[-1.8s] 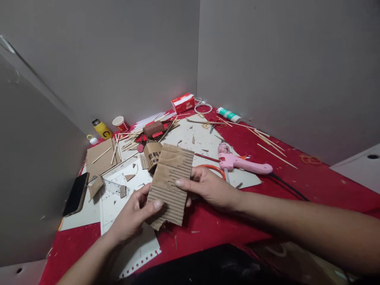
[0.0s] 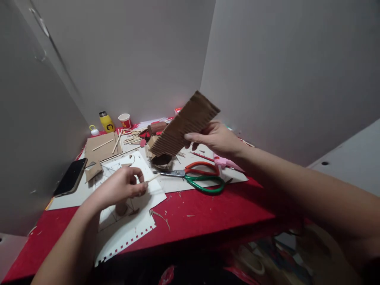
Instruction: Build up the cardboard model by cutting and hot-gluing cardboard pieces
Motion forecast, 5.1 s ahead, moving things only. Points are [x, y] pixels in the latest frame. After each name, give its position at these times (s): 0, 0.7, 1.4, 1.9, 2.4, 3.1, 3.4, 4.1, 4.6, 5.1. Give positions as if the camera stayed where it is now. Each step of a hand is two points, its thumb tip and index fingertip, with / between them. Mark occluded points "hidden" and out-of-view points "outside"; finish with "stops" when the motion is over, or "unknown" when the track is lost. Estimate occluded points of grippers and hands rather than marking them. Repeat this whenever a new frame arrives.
corrugated cardboard sheet: [185, 125] [160, 152] [135, 143] [128, 143] [124, 142] [145, 149] [147, 155] [140, 177] [121, 195] [107, 202]
red and green handled scissors: [193, 177] [193, 177] [188, 175] [193, 173] [205, 156] [195, 163] [197, 166] [179, 184] [162, 193] [167, 186]
left hand: [150, 187]/[144, 190] [153, 169]/[154, 170] [138, 161]/[136, 151] [126, 159]/[126, 153] [123, 159]/[124, 148] [139, 168]/[143, 157] [138, 161]/[147, 157] [133, 178]/[139, 177] [122, 189]/[128, 189] [118, 185]/[116, 190]
right hand: [184, 138]/[187, 140] [164, 152]/[166, 153] [207, 179]/[197, 177] [201, 174]/[200, 171] [193, 164]/[201, 159] [183, 172]/[194, 168] [186, 177]/[194, 170] [170, 196]/[179, 191] [152, 207]/[172, 209] [156, 199]/[180, 193]

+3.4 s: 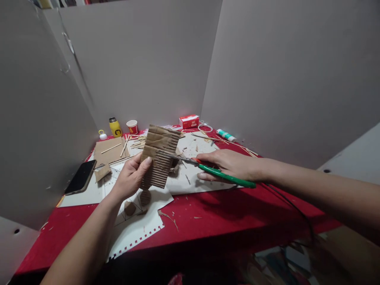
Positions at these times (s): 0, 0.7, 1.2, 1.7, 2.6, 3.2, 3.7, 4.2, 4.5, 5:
corrugated cardboard sheet: [159, 156] [150, 177] [131, 194] [117, 200] [86, 200] stops
small corrugated cardboard panel: hidden hidden hidden [161, 172] [162, 173] [141, 161] [148, 145] [153, 147] [178, 152] [218, 143]
red and green handled scissors: [205, 168] [188, 184] [171, 193] [177, 186] [201, 154] [193, 159] [190, 165] [187, 164] [211, 139] [229, 134]
left hand: [152, 159]/[158, 158] [146, 176]/[151, 176] [134, 187]/[138, 188] [130, 183]/[127, 189] [157, 179]/[144, 176] [142, 161]/[134, 162] [141, 150]/[137, 146] [141, 150]/[141, 148] [160, 161]/[155, 157] [165, 157]/[166, 156]
right hand: [196, 178]/[202, 173] [180, 194]/[188, 192] [163, 204]/[181, 209] [167, 197]/[189, 194] [188, 151]/[187, 171] [186, 157]/[183, 177] [183, 170]/[183, 176] [178, 171]/[183, 175] [208, 134]/[192, 150] [222, 127]/[213, 151]

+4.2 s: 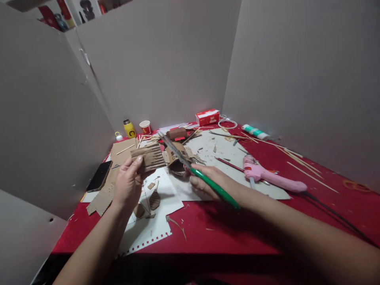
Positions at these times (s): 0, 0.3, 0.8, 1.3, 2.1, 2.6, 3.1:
small corrugated cardboard panel: [148, 158] [178, 161] [225, 153] [224, 155] [198, 154] [214, 171] [213, 181]
red and green handled scissors: [195, 171] [222, 144] [238, 139] [236, 139] [230, 141] [214, 161] [242, 217]
left hand: [144, 157]/[146, 153] [166, 166]/[161, 161] [173, 161]/[175, 160] [174, 163]/[176, 162] [171, 156]/[170, 155] [193, 172]/[189, 166] [191, 178]/[187, 174]
right hand: [183, 179]/[192, 182] [219, 138]/[202, 154] [234, 131]/[226, 157] [230, 132]/[226, 159] [216, 139]/[217, 159] [199, 172]/[207, 176] [229, 229]/[230, 218]

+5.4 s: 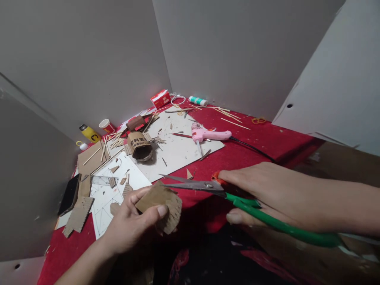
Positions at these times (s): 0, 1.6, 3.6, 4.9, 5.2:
small corrugated cardboard panel: [161, 207] [153, 185] [160, 191] [159, 200] [133, 170]
red and green handled scissors: [232, 197] [222, 194] [240, 192] [227, 187] [204, 166]
left hand: [168, 208]/[170, 208] [163, 188]/[159, 184] [167, 199]/[167, 195] [156, 197]/[164, 196] [133, 174]/[131, 167]
right hand: [220, 218]/[233, 202] [210, 209]/[225, 199] [228, 203]/[246, 202] [221, 193]/[235, 188] [213, 166]/[220, 165]

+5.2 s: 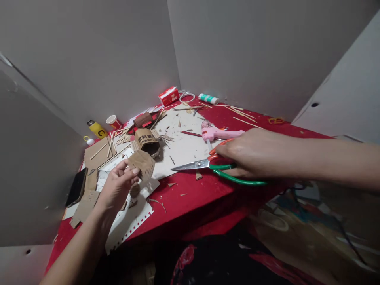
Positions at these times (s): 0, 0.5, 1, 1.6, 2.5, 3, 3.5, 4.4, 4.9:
small corrugated cardboard panel: [141, 165] [135, 152] [132, 158] [143, 158] [153, 158] [125, 158] [144, 149] [147, 149] [148, 148]
red and green handled scissors: [215, 165] hidden hidden [206, 172] [208, 179] [216, 180] [200, 176] stops
left hand: [141, 169]/[138, 163] [136, 159]/[135, 157] [140, 164]/[134, 162] [154, 165]/[149, 161] [165, 164]/[163, 160] [130, 165]/[127, 162] [138, 156]/[138, 154] [139, 153]/[141, 152] [140, 153]/[141, 151]

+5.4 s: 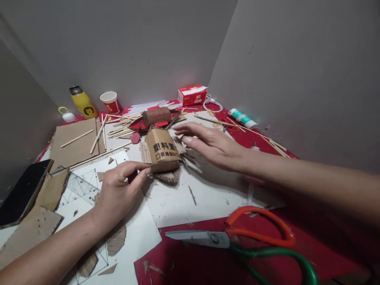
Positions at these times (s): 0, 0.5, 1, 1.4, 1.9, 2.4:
small corrugated cardboard panel: [164, 167] [168, 179] [163, 176] [167, 169] [168, 165] [171, 164]
left hand: [147, 171]/[152, 171] [144, 183]/[149, 182] [146, 194]/[153, 185] [151, 175]/[153, 174] [152, 176]/[156, 177] [157, 171]/[160, 173]
right hand: [183, 140]/[174, 135] [186, 156]/[172, 136] [179, 173]/[175, 177] [180, 164]/[178, 168] [180, 147]/[164, 135] [175, 149]/[159, 135]

